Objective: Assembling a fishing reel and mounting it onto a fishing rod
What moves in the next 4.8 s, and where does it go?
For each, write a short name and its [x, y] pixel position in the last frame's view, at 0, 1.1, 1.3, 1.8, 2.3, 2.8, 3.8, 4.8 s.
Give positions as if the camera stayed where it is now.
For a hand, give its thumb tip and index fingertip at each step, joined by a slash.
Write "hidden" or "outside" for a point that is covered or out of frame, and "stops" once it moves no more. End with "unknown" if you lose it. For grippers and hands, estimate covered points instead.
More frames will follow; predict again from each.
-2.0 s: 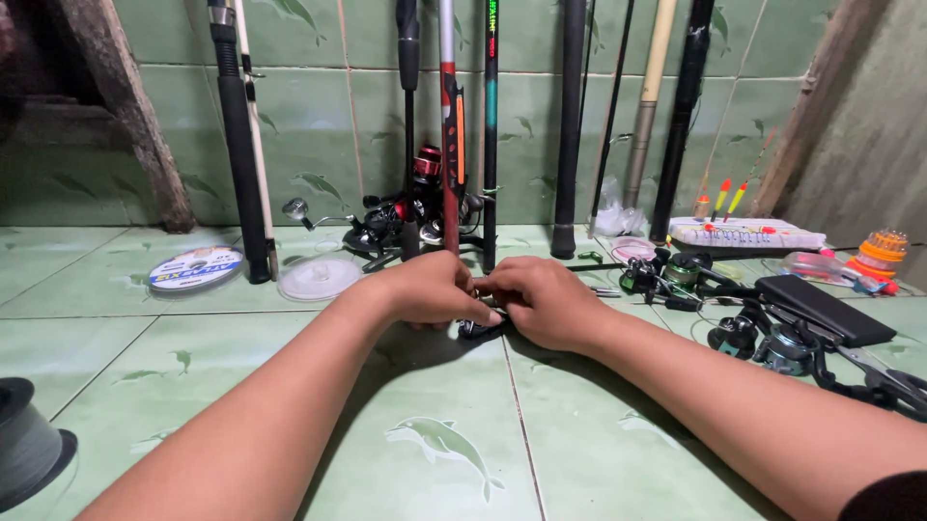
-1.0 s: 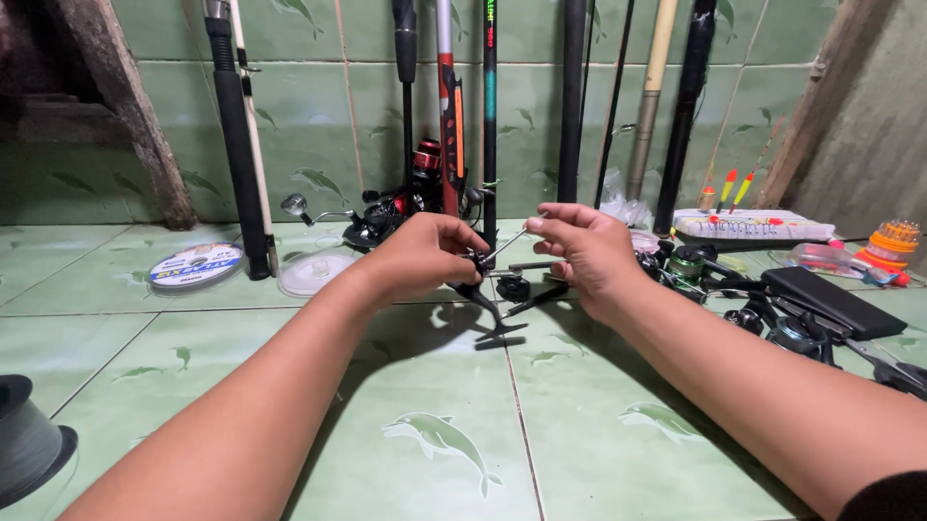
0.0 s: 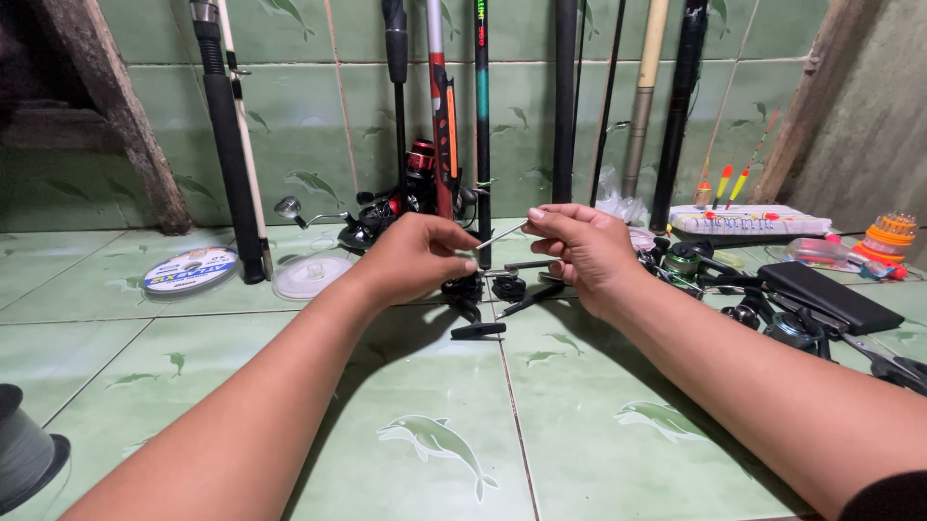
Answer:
thin metal reel shaft: [501, 236] [503, 222] [526, 231] [643, 260] [756, 287] [818, 310] hidden hidden
left hand: [474, 272]/[479, 250] [468, 238]/[471, 234] [502, 265]/[507, 260] [570, 293]/[573, 292] [673, 333]/[654, 337] [685, 360]/[681, 358] [558, 268]/[562, 263] [457, 295]/[464, 275]
right hand: [530, 213]/[541, 213] [535, 202]/[542, 223] [548, 190]/[553, 199] [644, 228]/[637, 229] [743, 253]/[745, 256] [785, 280]/[784, 284] [661, 218]/[667, 229] [507, 298]/[512, 271]

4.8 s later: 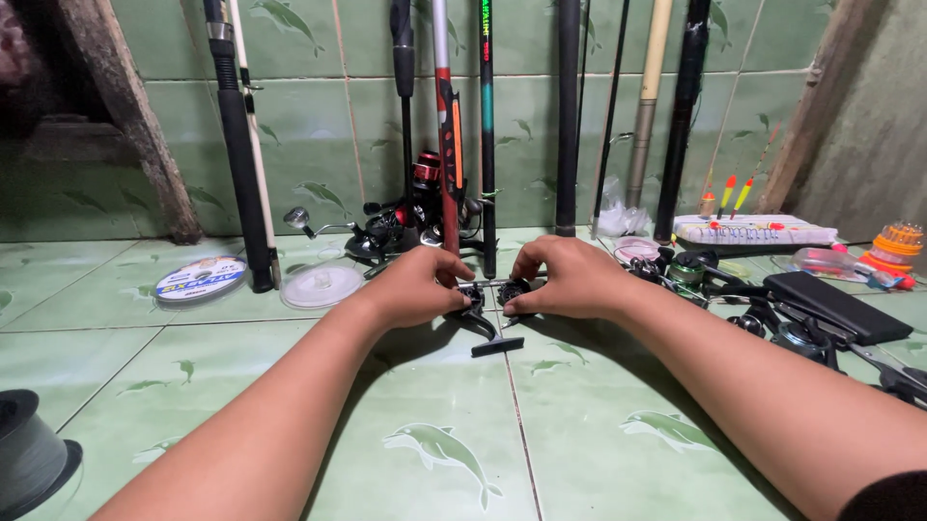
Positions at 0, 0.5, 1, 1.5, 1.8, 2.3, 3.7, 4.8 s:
black reel body with foot: [469, 304] [462, 270] [469, 266] [463, 258] [459, 259] [452, 265] [487, 287] [485, 287]
black reel side cover: [511, 294] [529, 256] [543, 222] [530, 230] [513, 237] [499, 238] [531, 210] [517, 223]
left hand: [464, 305]/[470, 284] [460, 269]/[463, 251] [460, 266]/[473, 241] [452, 258]/[466, 231] [441, 246]/[458, 227] [442, 247]/[462, 231] [484, 292]/[495, 261] [484, 301]/[493, 263]
right hand: [514, 307]/[519, 281] [528, 254]/[520, 226] [552, 211]/[545, 198] [523, 229]/[531, 202] [507, 235]/[512, 216] [488, 264]/[500, 206] [547, 199]/[531, 207] [507, 245]/[524, 194]

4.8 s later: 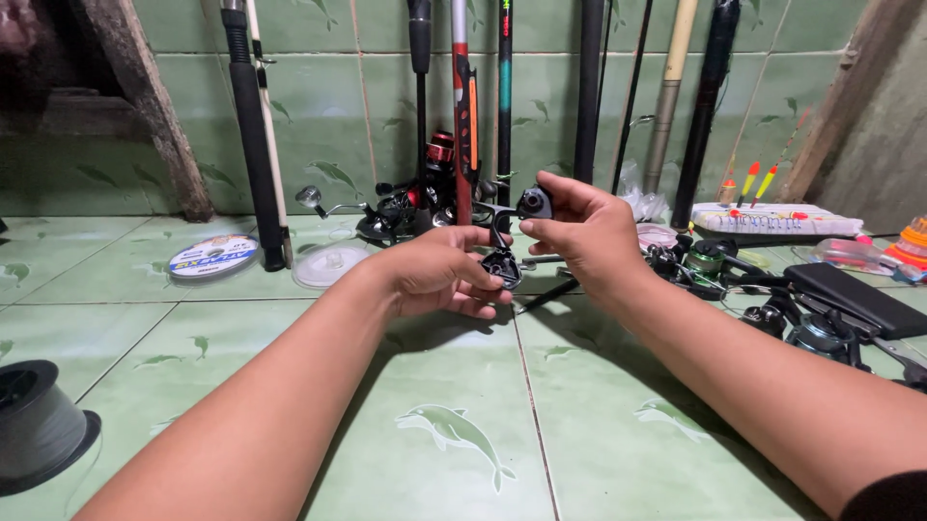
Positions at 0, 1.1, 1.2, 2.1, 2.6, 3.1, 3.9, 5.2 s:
black reel body with foot: [500, 268] [486, 238] [486, 239] [492, 225] [497, 224] [494, 228] [491, 226] [505, 200]
black reel side cover: [535, 204] [495, 243] [494, 244] [495, 229] [500, 227] [497, 232] [492, 231] [504, 203]
left hand: [497, 284]/[507, 246] [465, 230]/[493, 214] [466, 230]/[492, 213] [490, 238]/[496, 207] [496, 236]/[495, 203] [498, 230]/[497, 213] [500, 215]/[498, 209] [512, 226]/[501, 182]
right hand: [523, 227]/[542, 176] [496, 269]/[491, 214] [495, 270]/[493, 212] [502, 247]/[514, 209] [506, 243]/[507, 226] [506, 248]/[508, 226] [511, 240]/[507, 219] [519, 215]/[515, 200]

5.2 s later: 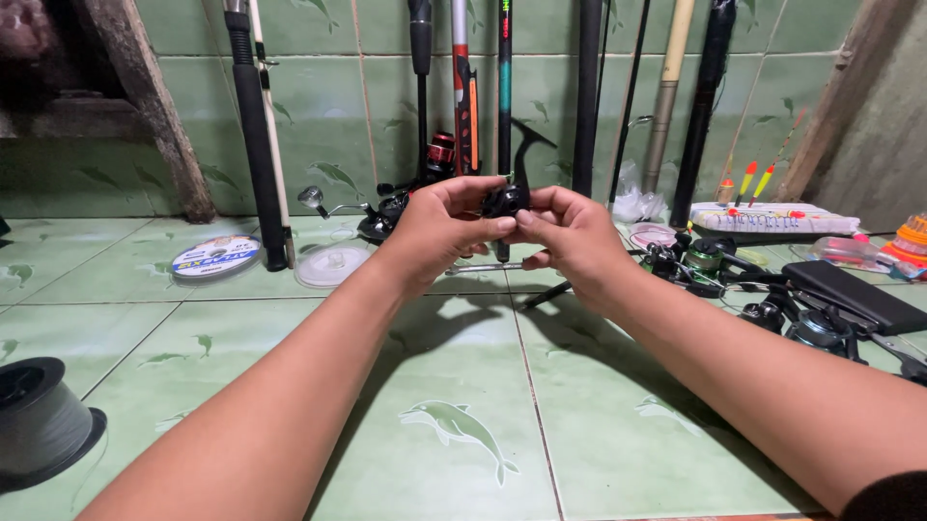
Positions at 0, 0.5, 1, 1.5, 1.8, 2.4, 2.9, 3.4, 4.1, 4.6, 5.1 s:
black reel body with foot: [505, 201] [499, 198] [506, 192] [508, 198] [508, 198] [518, 202] [513, 194] [642, 204] [856, 304] [907, 319] outside
black reel side cover: [504, 204] [497, 200] [505, 193] [504, 199] [504, 199] [514, 205] [510, 195] [642, 204] [856, 294] [908, 309] outside
left hand: [512, 227]/[501, 184] [498, 213]/[489, 172] [498, 206]/[490, 179] [511, 205]/[506, 183] [508, 201]/[508, 180] [526, 223]/[518, 183] [516, 198]/[511, 177] [625, 208]/[620, 195] [776, 278]/[782, 281] [773, 292]/[779, 293] [780, 296]/[787, 300]
right hand: [519, 216]/[515, 202] [515, 212]/[532, 192] [516, 208]/[538, 192] [512, 219]/[510, 214] [509, 219]/[505, 216] [513, 210]/[511, 212] [509, 220]/[513, 213] [675, 220]/[673, 210] [888, 312]/[914, 309] outside/[882, 280] outside

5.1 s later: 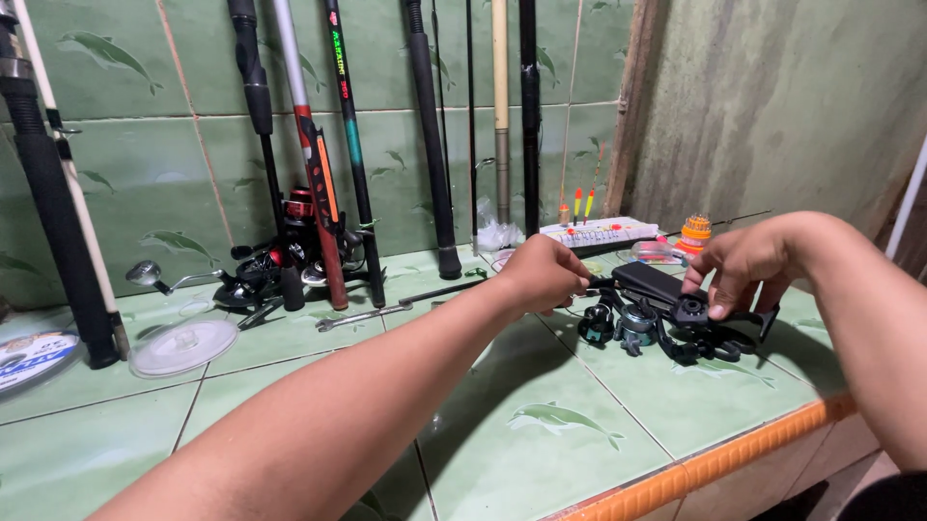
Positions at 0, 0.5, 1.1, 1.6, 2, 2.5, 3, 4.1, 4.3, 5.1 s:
red and black spinning reel: [298, 213] [298, 213] [298, 213] [298, 213] [298, 213] [298, 213] [298, 213] [298, 213] [298, 213] [322, 210]
left hand: [582, 286]/[588, 288] [560, 288]/[562, 292] [377, 268]/[380, 267] [330, 327]/[331, 319] [333, 326]/[338, 321] [266, 294]/[275, 289] [268, 276]/[268, 264] [255, 218]/[246, 198] [266, 220]/[253, 197] [299, 217]/[290, 201]
right hand: [719, 315]/[693, 298] [701, 278]/[697, 276] [491, 247]/[498, 249] [425, 336]/[417, 328] [418, 318]/[411, 319] [393, 253]/[390, 241] [369, 239]/[371, 213] [368, 257]/[364, 242] [369, 257]/[364, 241] [366, 259]/[364, 248]

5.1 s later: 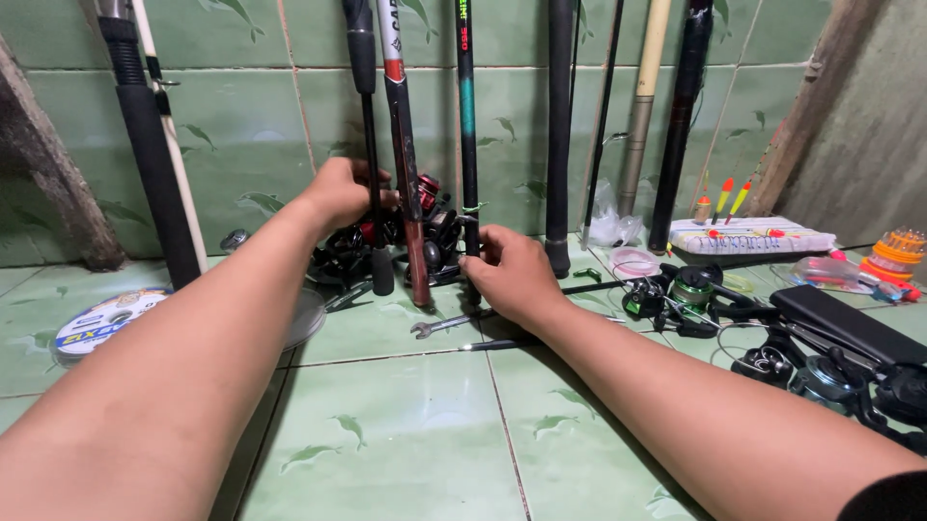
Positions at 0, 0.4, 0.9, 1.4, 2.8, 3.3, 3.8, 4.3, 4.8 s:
black and teal fishing rod: [468, 145] [466, 147] [468, 145] [490, 136] [506, 137] [504, 136] [503, 120] stops
red and silver fishing rod: [404, 140] [404, 140] [399, 146] [397, 145] [394, 147] [384, 149] [340, 146] [320, 152] [317, 147]
black split-grip fishing rod: [365, 85] [365, 85] [365, 85] [365, 85] [365, 85] [365, 85] [317, 57] [295, 58] [290, 55]
left hand: [398, 202]/[390, 183] [351, 127]/[345, 143] [413, 176]/[390, 156] [405, 175]/[384, 153] [416, 203]/[390, 169] [412, 201]/[383, 168] [370, 200]/[338, 165] [333, 197]/[303, 147] [346, 182]/[292, 96]
right hand: [468, 265]/[465, 251] [466, 265]/[466, 251] [466, 268]/[467, 252] [488, 249]/[489, 233] [502, 249]/[519, 232] [509, 246]/[528, 236] [492, 247]/[498, 250] [452, 243]/[455, 229] [401, 231]/[399, 196]

